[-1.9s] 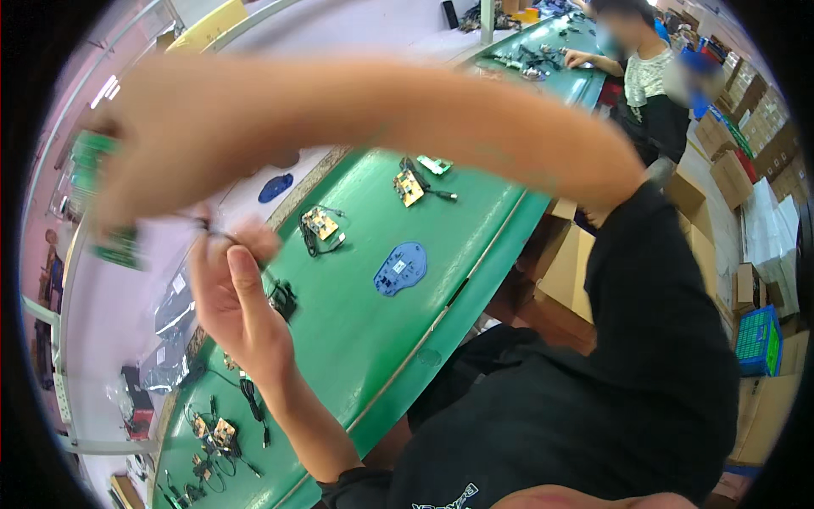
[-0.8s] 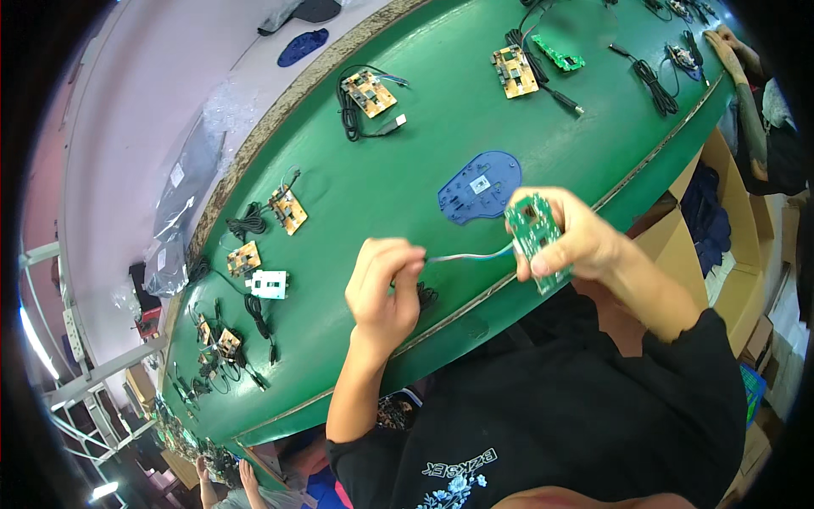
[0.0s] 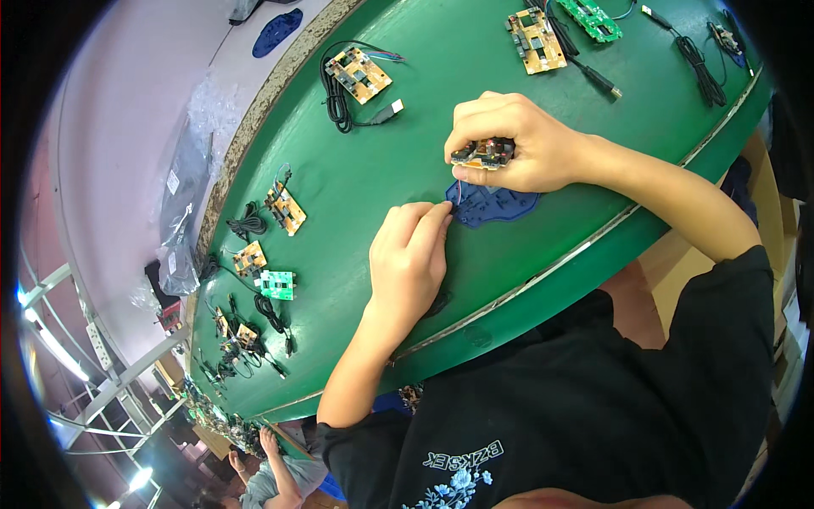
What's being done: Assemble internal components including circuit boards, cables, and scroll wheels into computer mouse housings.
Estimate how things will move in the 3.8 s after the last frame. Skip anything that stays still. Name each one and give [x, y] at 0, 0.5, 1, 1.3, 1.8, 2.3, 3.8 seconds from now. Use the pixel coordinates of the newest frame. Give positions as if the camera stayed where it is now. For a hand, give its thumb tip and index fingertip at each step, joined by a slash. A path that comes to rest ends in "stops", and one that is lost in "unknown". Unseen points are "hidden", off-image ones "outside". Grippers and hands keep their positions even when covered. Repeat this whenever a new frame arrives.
orange and green circuit board with USB cable: [483, 154] [490, 169] [496, 176] [513, 172] [471, 162] [453, 126] [515, 148]
left hand: [443, 219]/[444, 205] [433, 227]/[442, 205] [438, 226]/[452, 203] [445, 237]/[457, 208] [461, 208]/[470, 190] [461, 210]/[467, 182] [495, 233]/[484, 183]
right hand: [459, 174]/[460, 155] [458, 176]/[462, 157] [462, 172]/[465, 151] [464, 170]/[464, 151] [482, 153]/[474, 141] [496, 172]/[467, 141] [557, 198]/[530, 172]

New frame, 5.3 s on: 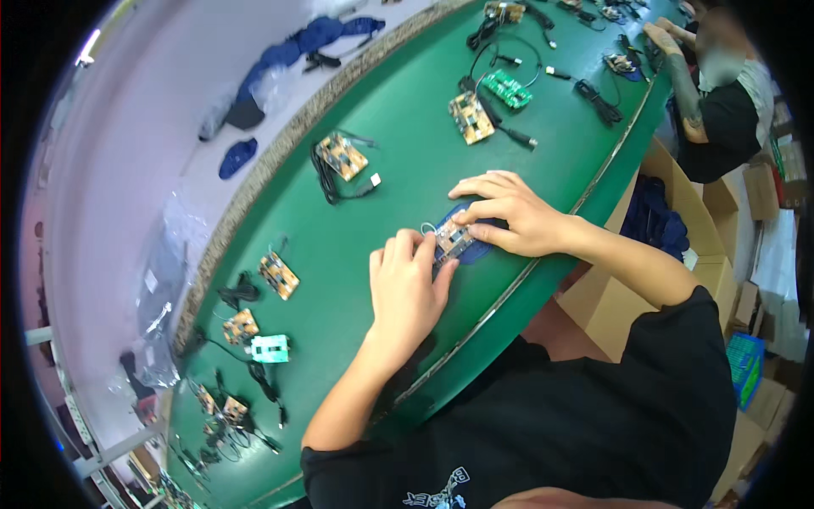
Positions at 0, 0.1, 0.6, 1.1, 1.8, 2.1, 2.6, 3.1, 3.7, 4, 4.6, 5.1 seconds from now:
orange and green circuit board with USB cable: [454, 235] [449, 239] [569, 169] stops
blue mouse base: [468, 235] [461, 238] [577, 175] stops
blue mouse base: hidden hidden [290, 33] [317, 36] [372, 315] [379, 315] [382, 310] [383, 315] [378, 329] [373, 335] [383, 323] [380, 318]
orange and green circuit board with USB cable: [471, 117] [471, 117] [471, 117] [471, 117] [471, 117] [471, 117] [471, 117] [471, 117] [471, 117] [471, 117] [471, 117] [458, 89]
left hand: [450, 263]/[434, 239] [447, 260]/[431, 237] [395, 301]/[392, 294] [403, 305]/[402, 299] [398, 332]/[381, 305] [399, 336]/[388, 310] [393, 332]/[384, 312] [382, 338]/[363, 304] [382, 340]/[360, 308] [386, 339]/[356, 302] [382, 339]/[354, 303] [376, 329]/[350, 295]
right hand: [473, 235]/[461, 223] [456, 241]/[450, 218] [426, 102]/[424, 87] [333, 30]/[344, 21] [346, 239]/[339, 222] [227, 212]/[223, 209] [224, 218]/[220, 214] [237, 210]/[237, 204] [265, 209]/[269, 199] [393, 318]/[389, 311] [449, 159]/[467, 128] [470, 95]/[484, 87]

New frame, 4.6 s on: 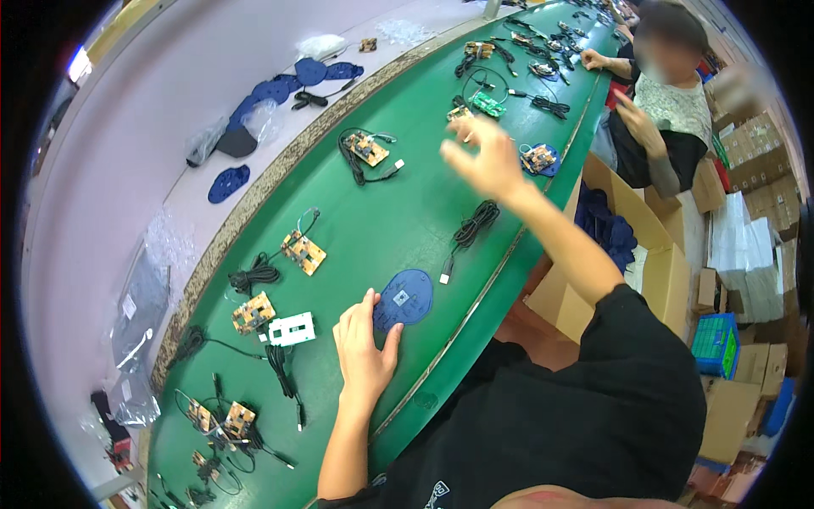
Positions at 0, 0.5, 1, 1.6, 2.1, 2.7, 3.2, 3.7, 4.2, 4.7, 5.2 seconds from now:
orange and green circuit board with USB cable: [459, 117] [445, 109] [463, 129] [457, 218] [445, 337] [421, 284] [396, 264] [397, 273] [397, 280] [404, 274] [385, 284]
left hand: [396, 327]/[371, 288] [389, 320]/[365, 282] [395, 304]/[373, 270] [425, 291]/[331, 188] [412, 366]/[416, 355] [378, 318]/[374, 311] [373, 322]/[372, 307] [373, 334]/[382, 311] [373, 341]/[382, 316] [380, 332]/[381, 315] [386, 321]/[391, 305]
right hand: [448, 156]/[459, 134] [454, 114]/[462, 109] [444, 138]/[452, 127] [435, 198]/[298, 4] [459, 322]/[434, 313] [429, 281]/[407, 275] [387, 295]/[375, 280] [382, 296]/[380, 278] [384, 302]/[381, 283] [390, 294]/[388, 281] [396, 274]/[388, 270]

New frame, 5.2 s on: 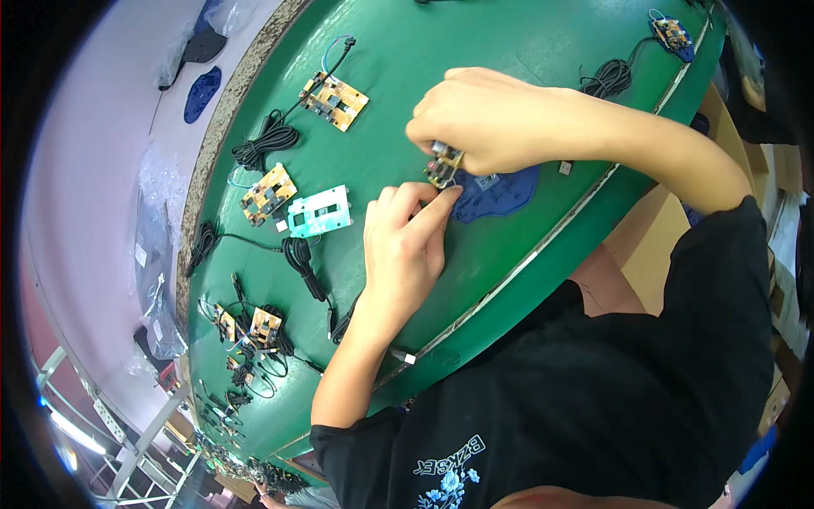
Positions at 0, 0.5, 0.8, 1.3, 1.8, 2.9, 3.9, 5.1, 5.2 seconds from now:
blue mouse base: [495, 190] [495, 190] [495, 190] [495, 190] [495, 190] [505, 201] [531, 158] [620, 108] [620, 108]
orange and green circuit board with USB cable: [444, 165] [463, 159] [487, 174] [473, 192] [487, 180] [489, 194] [515, 160] [609, 106] [609, 106]
blue mouse base: hidden hidden hidden hidden hidden hidden outside [271, 380] [296, 393]
left hand: [443, 210]/[451, 190] [447, 208]/[446, 186] [448, 215]/[455, 177] [453, 216]/[455, 174] [470, 223]/[457, 183] [472, 229]/[460, 187] [472, 239]/[446, 182] [349, 333]/[299, 278] [344, 336]/[306, 289]
right hand: [461, 147]/[450, 140] [471, 181]/[444, 141] [506, 193]/[484, 171] [505, 203]/[489, 187] [523, 181]/[502, 162] [512, 192]/[506, 169] [552, 140]/[535, 125] [375, 308]/[346, 327] [388, 329]/[367, 340]

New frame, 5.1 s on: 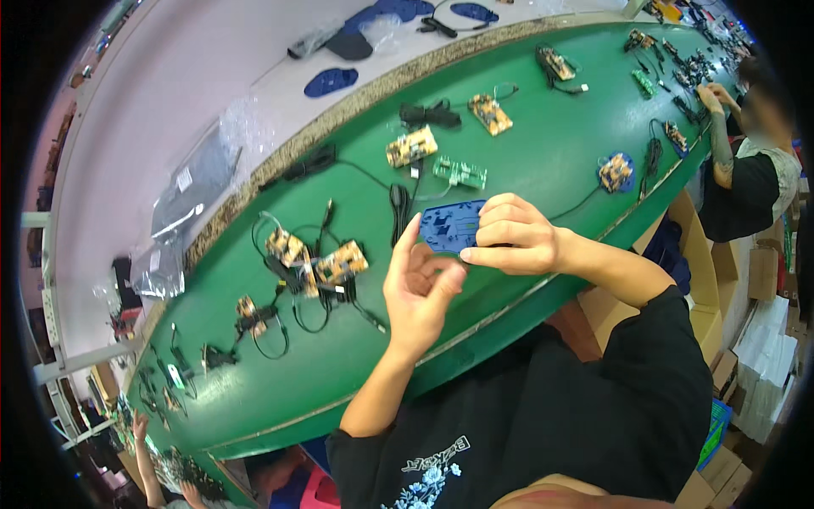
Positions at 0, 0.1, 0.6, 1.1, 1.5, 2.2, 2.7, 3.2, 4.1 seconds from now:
blue mouse base: [455, 225] [453, 256] [458, 310] [420, 274] [452, 316] [450, 297] [459, 292] [465, 298] [465, 298]
orange and green circuit board with USB cable: [490, 113] [490, 113] [490, 113] [490, 113] [490, 113] [490, 113] [492, 104] [85, 91] [470, 298]
left hand: [455, 265]/[420, 217] [440, 275]/[415, 232] [457, 333]/[440, 296] [434, 306]/[417, 265] [451, 344]/[441, 304] [453, 311]/[433, 265] [452, 309]/[433, 267] [402, 295]/[294, 265] [423, 304]/[423, 297]
right hand: [482, 249]/[469, 248] [482, 273]/[472, 270] [408, 194]/[411, 180] [291, 119]/[278, 115] [465, 280]/[460, 270] [463, 293]/[460, 285] [486, 119]/[498, 79] unknown

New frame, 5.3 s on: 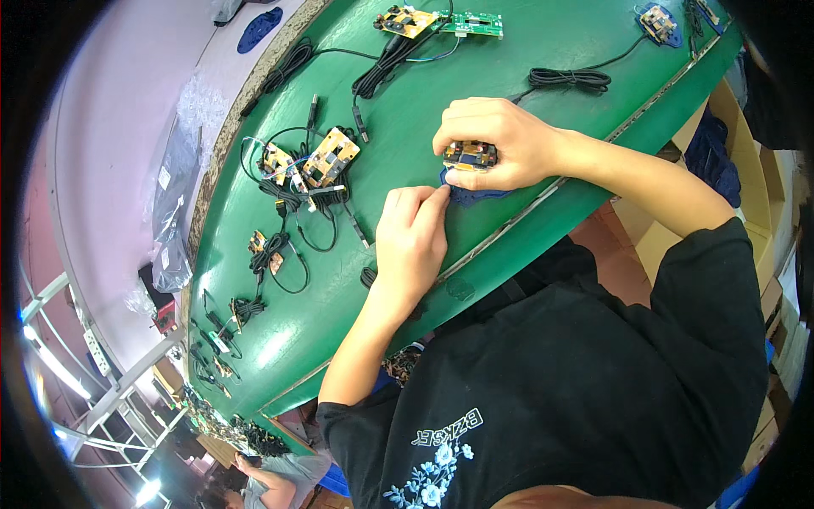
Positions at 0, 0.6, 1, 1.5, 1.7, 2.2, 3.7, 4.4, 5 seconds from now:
blue mouse base: [477, 188] [477, 188] [477, 188] [477, 188] [477, 188] [477, 188] [477, 188] [477, 188] [497, 159]
orange and green circuit board with USB cable: [469, 155] [467, 137] [462, 136] [440, 142] [470, 154] [475, 176] [485, 166] stops
left hand: [440, 205]/[445, 187] [441, 219]/[448, 189] [451, 193]/[452, 174] [455, 199]/[453, 169] [452, 195]/[448, 171] [451, 198]/[455, 161] [474, 203]/[457, 162] stops
right hand: [454, 177]/[449, 150] [450, 157]/[448, 138] [469, 138]/[464, 126] [458, 144]/[432, 119] [472, 176]/[457, 143] [504, 186]/[479, 175] [518, 177]/[499, 155] [524, 166]/[496, 143] [513, 158]/[508, 140]

